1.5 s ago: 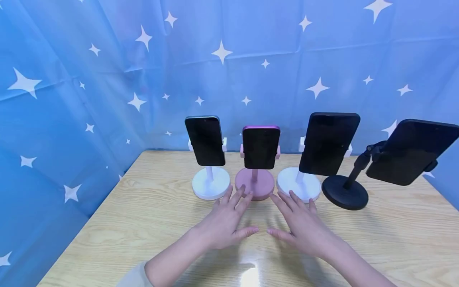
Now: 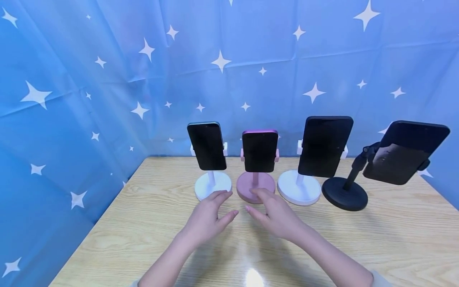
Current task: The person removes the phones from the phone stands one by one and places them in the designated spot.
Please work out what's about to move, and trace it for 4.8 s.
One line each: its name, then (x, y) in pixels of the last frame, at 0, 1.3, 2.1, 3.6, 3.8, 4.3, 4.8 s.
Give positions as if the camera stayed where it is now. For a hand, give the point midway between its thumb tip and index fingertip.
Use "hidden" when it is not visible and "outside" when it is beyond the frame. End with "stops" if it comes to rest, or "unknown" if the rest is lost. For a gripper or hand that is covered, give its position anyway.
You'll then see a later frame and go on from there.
left hand: (239, 202) (214, 184) (204, 175) (199, 151) stops
right hand: (254, 199) (235, 186) (231, 172) (227, 155) (227, 152) (229, 149) (229, 147)

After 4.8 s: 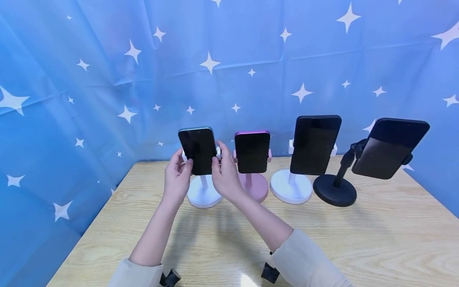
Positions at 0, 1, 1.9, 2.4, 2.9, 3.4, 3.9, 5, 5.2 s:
phone with light blue edges: (199, 151) (200, 157) (200, 162) (204, 166) (212, 169) (225, 174) (243, 178) (286, 187) (293, 189)
white phone stand: (203, 179) (204, 183) (202, 189) (205, 196) (212, 202) (223, 210) (239, 216) (268, 220) (270, 221)
left hand: (194, 153) (195, 159) (194, 163) (196, 169) (204, 173) (216, 179) (232, 183) (272, 190) (277, 193)
right hand: (221, 149) (221, 157) (222, 162) (226, 167) (235, 171) (248, 177) (267, 182) (308, 192) (314, 194)

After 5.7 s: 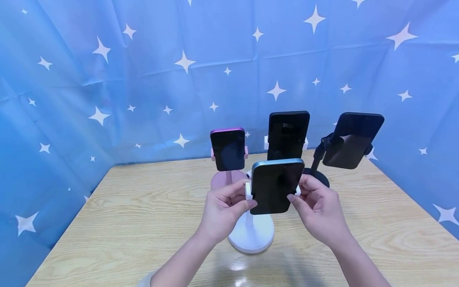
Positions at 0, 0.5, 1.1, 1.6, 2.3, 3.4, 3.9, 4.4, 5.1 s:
left hand: (261, 192) (262, 196) (261, 196) (260, 191) (268, 184) (266, 197) stops
right hand: (295, 193) (295, 196) (295, 196) (295, 189) (267, 182) (259, 173) (263, 172) stops

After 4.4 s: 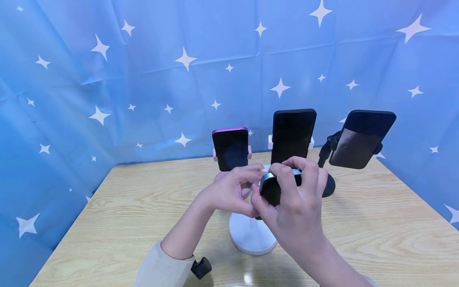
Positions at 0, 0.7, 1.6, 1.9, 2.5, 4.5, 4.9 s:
phone with light blue edges: (279, 192) (278, 191) (278, 191) (277, 191) (283, 192) (296, 212) (309, 212)
left hand: (274, 203) (270, 203) (272, 201) (270, 202) (278, 201) (275, 180) (281, 184)
right hand: (270, 178) (269, 177) (265, 178) (266, 178) (270, 178) (283, 201) (300, 202)

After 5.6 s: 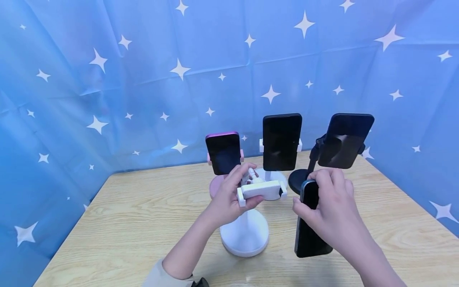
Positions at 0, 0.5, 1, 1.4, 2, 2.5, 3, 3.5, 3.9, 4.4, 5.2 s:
phone with light blue edges: (316, 220) (307, 229) (301, 237) (300, 240) (299, 243) (299, 244) (295, 245) (295, 245) stops
white phone stand: (245, 215) (226, 211) (201, 204) (188, 197) (177, 185) (180, 181) (182, 176) stops
left hand: (266, 183) (239, 180) (207, 172) (193, 163) (184, 153) (189, 150) (185, 146) stops
right hand: (308, 192) (296, 197) (289, 206) (287, 210) (286, 213) (287, 216) (282, 217) (282, 220) (284, 218) (280, 222) (279, 222)

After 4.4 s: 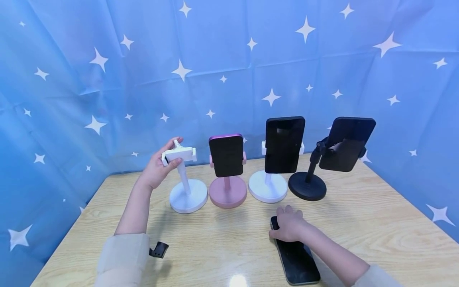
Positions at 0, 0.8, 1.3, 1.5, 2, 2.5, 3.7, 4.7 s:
left hand: (187, 148) (186, 149) (186, 148) (186, 148) (184, 148) (182, 159) (213, 168) (222, 157)
right hand: (281, 224) (280, 224) (280, 224) (280, 224) (280, 225) (280, 225) (252, 182) (245, 157)

